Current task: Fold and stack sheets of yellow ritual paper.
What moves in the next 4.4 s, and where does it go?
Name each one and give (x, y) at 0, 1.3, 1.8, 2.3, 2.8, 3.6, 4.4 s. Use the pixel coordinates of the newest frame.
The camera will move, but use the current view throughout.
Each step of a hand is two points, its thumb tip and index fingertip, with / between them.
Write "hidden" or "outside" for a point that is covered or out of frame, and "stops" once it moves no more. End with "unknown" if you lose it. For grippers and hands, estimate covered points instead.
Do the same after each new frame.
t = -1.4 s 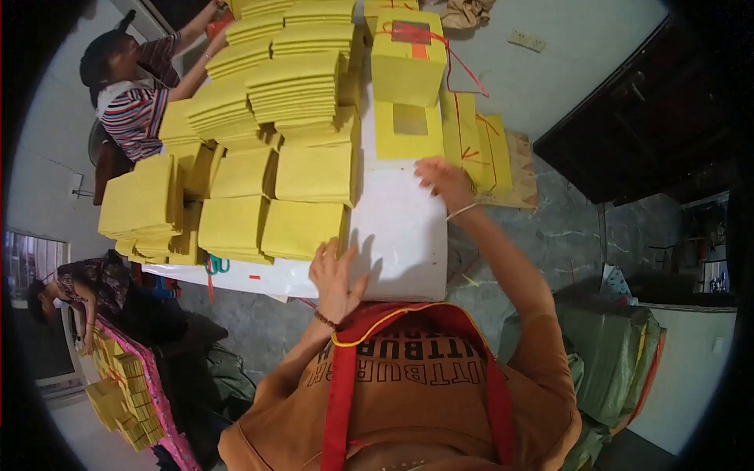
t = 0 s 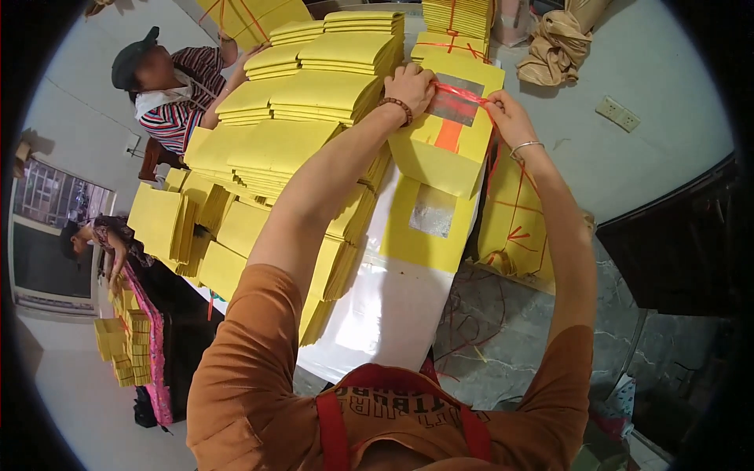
thick stack of yellow paper with silver foil: (448, 120) (452, 116) (457, 124) (421, 257) (386, 328) (392, 318) (392, 318)
red plastic ribbon: (462, 94) (468, 49) (496, 81) (399, 250) (367, 353) (384, 400) (359, 376)
left hand: (426, 84)/(428, 77) (431, 54)/(444, 65) (426, 7)/(441, 23) (347, 216)/(383, 233) (325, 312)/(349, 322) (378, 391)/(391, 377) (421, 422)/(440, 408)
right hand: (485, 104)/(488, 103) (496, 63)/(481, 78) (519, 22)/(510, 45) (537, 207)/(511, 249) (443, 336)/(425, 359) (406, 406)/(421, 371) (458, 339)/(452, 326)

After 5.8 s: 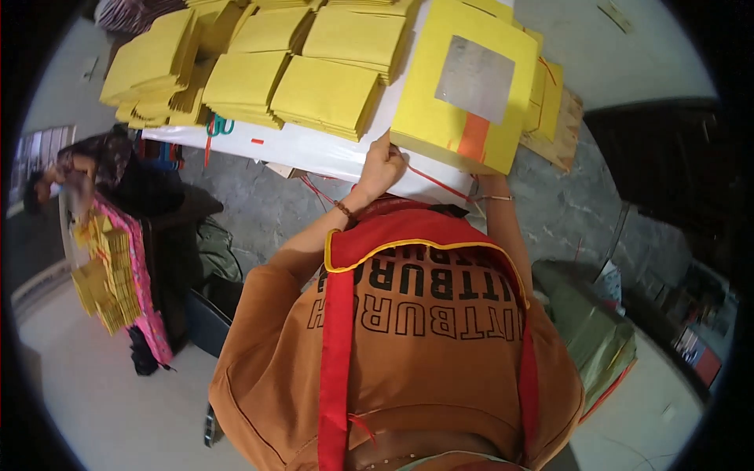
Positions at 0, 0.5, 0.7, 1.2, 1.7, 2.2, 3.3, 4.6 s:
left hand: (399, 160)/(405, 137) (423, 148)/(440, 111) (427, 137)/(441, 112) (433, 106)/(428, 100) (425, 100)/(419, 103) (423, 103)/(416, 107) (430, 82)/(431, 88) (419, 80)/(414, 47)
right hand: (499, 121)/(492, 114) (502, 131)/(498, 120) (510, 125)/(494, 125) (518, 142)/(492, 130) (525, 140)/(495, 120) (496, 131)/(492, 114) (509, 125)/(523, 102) (503, 111)/(510, 97)

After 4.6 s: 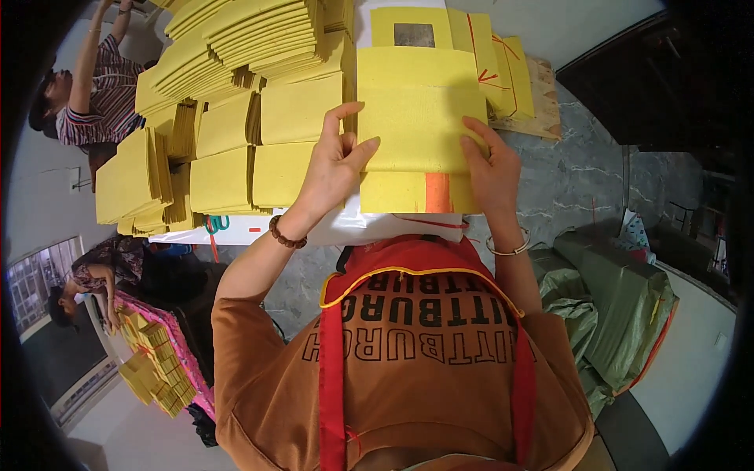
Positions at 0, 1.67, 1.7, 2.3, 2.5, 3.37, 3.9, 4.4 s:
yellow ritual paper sheet: (419, 127) (414, 110) (417, 126) (290, 182) (297, 176) (294, 176) stops
left hand: (372, 145)/(356, 110) (422, 148)/(429, 122) (415, 147)/(422, 121) (289, 189)/(302, 168) (292, 190)/(306, 167) (303, 175)/(301, 159) (279, 162)/(270, 143) (402, 195)/(404, 180)
right hand: (465, 140)/(467, 121) (473, 178)/(502, 127) (475, 175)/(508, 123) (469, 172)/(495, 123) (468, 172)/(483, 127) unknown

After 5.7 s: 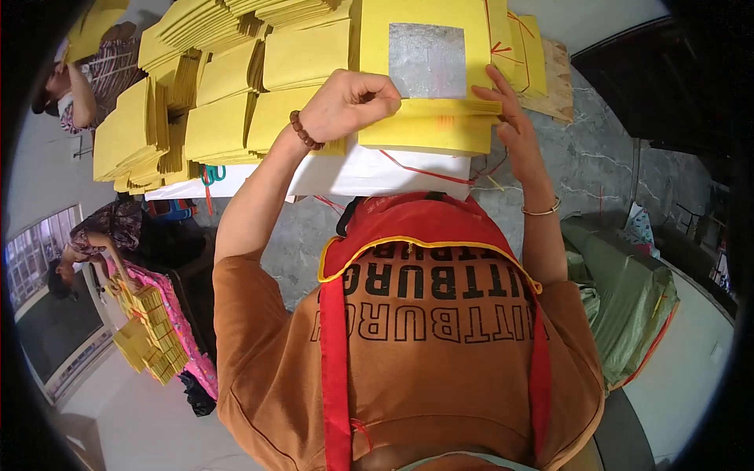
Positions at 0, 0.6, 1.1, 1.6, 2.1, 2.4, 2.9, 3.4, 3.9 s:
yellow ritual paper sheet: (429, 92) (430, 90) (431, 108) (427, 62) (428, 63) (430, 62) (427, 64) (408, 71) (290, 116)
left hand: (393, 104)/(390, 110) (373, 99)/(399, 68) (374, 133)/(396, 119) (376, 84)/(360, 54) (380, 85)/(359, 42) (442, 142)/(458, 86) (442, 139)/(450, 89) (427, 92)/(441, 69) (281, 137)/(297, 116)
right hand: (490, 129)/(475, 92) (477, 103)/(476, 88) (471, 143)/(469, 130) (474, 99)/(478, 72) (474, 93)/(480, 74) (473, 91)/(478, 73) (458, 146)/(464, 109) (531, 95)/(514, 67) (541, 93)/(513, 77)

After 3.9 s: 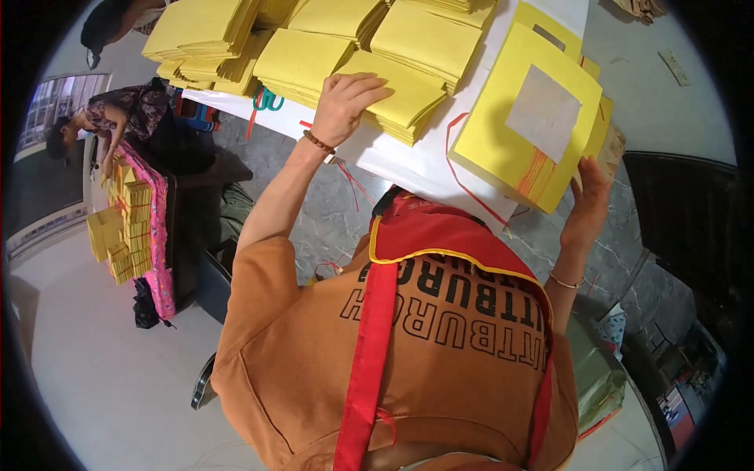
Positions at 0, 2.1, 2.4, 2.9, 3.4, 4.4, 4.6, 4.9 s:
yellow ritual paper sheet: hidden (533, 133) (527, 137) (529, 137) (533, 135) (522, 117) stops
left hand: (363, 99)/(390, 88) (510, 154)/(511, 147) (507, 144)/(502, 142) (511, 131)/(507, 133) (482, 120)/(514, 115) (494, 101)/(494, 89) (485, 101)/(481, 82) (519, 182)/(550, 135)
right hand: (607, 183)/(589, 157) (573, 167)/(555, 159) (573, 164)/(556, 157) (555, 170)/(558, 149) (563, 163)/(574, 149) (557, 153)/(561, 134) stops

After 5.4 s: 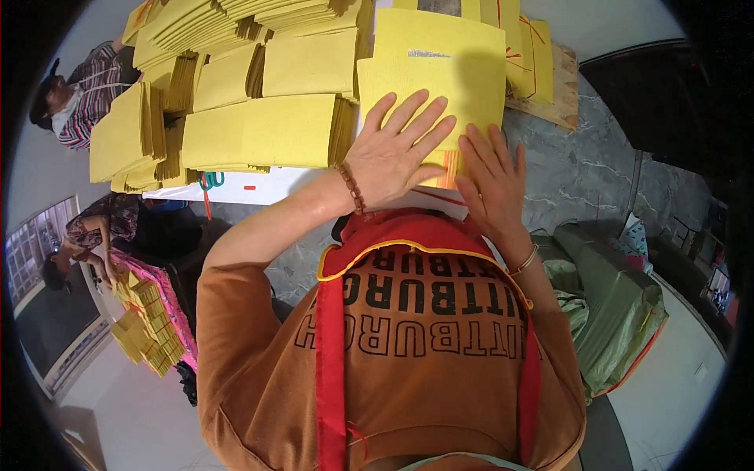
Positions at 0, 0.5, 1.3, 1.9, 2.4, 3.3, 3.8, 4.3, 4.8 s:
yellow ritual paper sheet: (431, 104) (421, 98) (294, 129) (302, 131) (304, 128) (306, 125) hidden hidden hidden
pile of folded yellow papers: (296, 137) (296, 137) (295, 144) (308, 136) (295, 142) (298, 140) (290, 180) (272, 169) (276, 174)
left hand: (438, 172)/(451, 118) (410, 114)/(438, 89) (289, 151)/(300, 126) (307, 157)/(311, 136) (304, 160)/(305, 136) (302, 155)/(305, 133) (192, 192)/(204, 173) (226, 196)/(218, 177) (240, 180)/(227, 168)
right hand: (454, 181)/(463, 144) (486, 173)/(491, 149) (350, 131)/(352, 127) (375, 103)/(375, 115) (327, 124)/(344, 114) (334, 119)/(372, 106) (355, 165)/(330, 167) (362, 138)/(326, 146) (359, 141)/(319, 152)

